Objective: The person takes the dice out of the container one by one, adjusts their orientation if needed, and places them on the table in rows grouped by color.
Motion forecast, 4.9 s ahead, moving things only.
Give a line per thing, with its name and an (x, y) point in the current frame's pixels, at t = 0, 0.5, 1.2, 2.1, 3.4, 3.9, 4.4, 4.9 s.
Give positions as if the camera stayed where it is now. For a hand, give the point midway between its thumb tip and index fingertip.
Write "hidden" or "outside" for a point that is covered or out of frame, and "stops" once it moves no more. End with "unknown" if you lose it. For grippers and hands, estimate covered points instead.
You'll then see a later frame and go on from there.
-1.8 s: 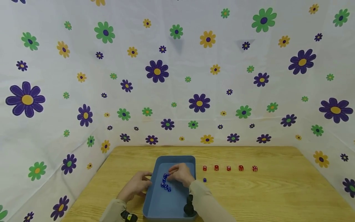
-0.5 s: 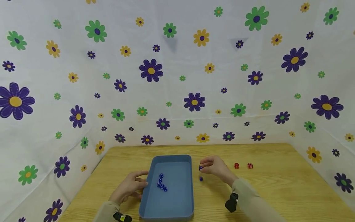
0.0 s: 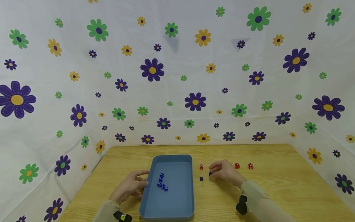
right hand: (202, 169) (203, 171) (203, 173) (192, 165) (161, 170) (159, 179) stops

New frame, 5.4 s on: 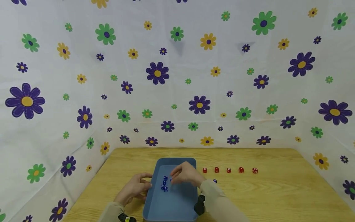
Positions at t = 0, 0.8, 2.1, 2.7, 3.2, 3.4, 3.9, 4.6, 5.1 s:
small blue die: (171, 181) (189, 175) (224, 179) (226, 181) stops
right hand: (166, 175) (183, 170) (215, 174) (217, 176) (217, 176) (217, 176) (216, 171) (187, 164) (168, 163)

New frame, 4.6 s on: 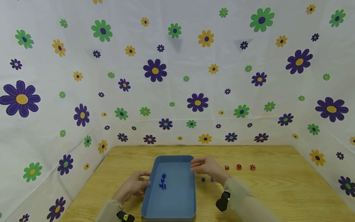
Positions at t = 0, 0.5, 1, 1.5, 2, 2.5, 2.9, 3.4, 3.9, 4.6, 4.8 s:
right hand: (185, 161) (166, 161) (161, 164) (159, 168) (160, 169) (160, 168) (160, 164) (172, 156) (193, 156) (221, 159) (224, 161)

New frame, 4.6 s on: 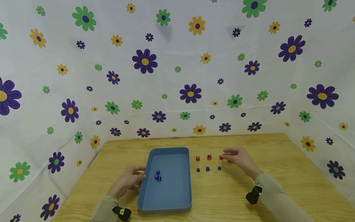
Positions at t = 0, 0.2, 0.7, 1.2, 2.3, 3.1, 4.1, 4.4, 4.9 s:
right hand: (215, 150) (218, 152) (221, 157) (221, 160) (221, 159) (204, 155) (168, 151) (162, 155) (155, 164)

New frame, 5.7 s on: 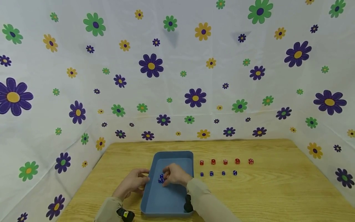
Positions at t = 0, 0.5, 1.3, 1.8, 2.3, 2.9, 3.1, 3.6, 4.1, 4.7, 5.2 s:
blue die: (163, 180) (163, 175) (181, 158) (193, 159) (206, 161) (226, 164) (231, 166) (242, 170) (246, 172) stops
right hand: (158, 174) (158, 170) (174, 155) (186, 155) (197, 156) (216, 159) (220, 161) (230, 166) (234, 168) stops

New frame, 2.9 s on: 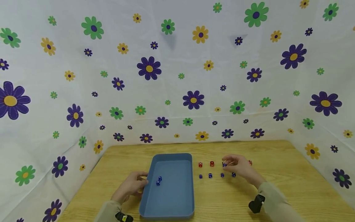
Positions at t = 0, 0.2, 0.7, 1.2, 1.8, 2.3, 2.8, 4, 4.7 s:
blue die: (225, 165) (229, 168) (241, 171) (244, 174) stops
right hand: (214, 161) (219, 162) (229, 167) (233, 169) (234, 167) (232, 168) (216, 166) (170, 160) (153, 170)

